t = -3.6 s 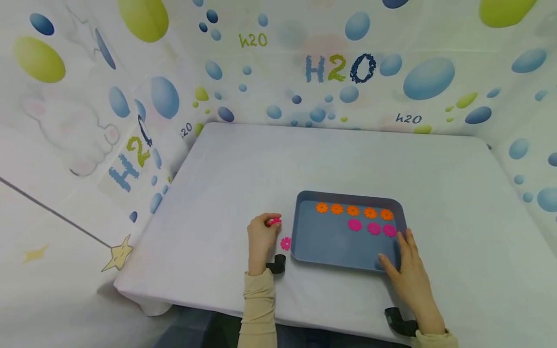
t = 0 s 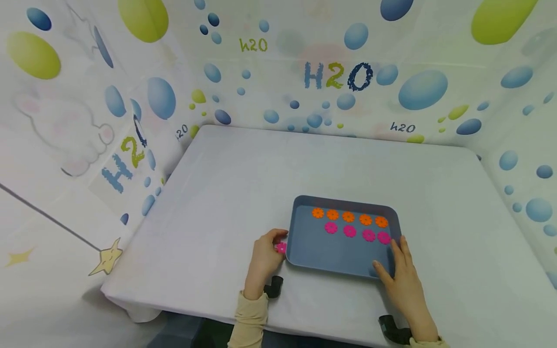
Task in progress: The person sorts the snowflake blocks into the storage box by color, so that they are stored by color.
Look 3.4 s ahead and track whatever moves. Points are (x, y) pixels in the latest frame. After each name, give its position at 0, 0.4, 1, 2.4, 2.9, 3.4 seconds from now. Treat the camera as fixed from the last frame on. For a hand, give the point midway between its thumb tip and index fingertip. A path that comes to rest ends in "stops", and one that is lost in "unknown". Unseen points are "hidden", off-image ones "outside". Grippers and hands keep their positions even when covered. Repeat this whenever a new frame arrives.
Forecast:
pink snowflake block: (281, 248) (280, 249) (271, 221) (317, 228) stops
left hand: (277, 243) (277, 247) (267, 218) (310, 226) stops

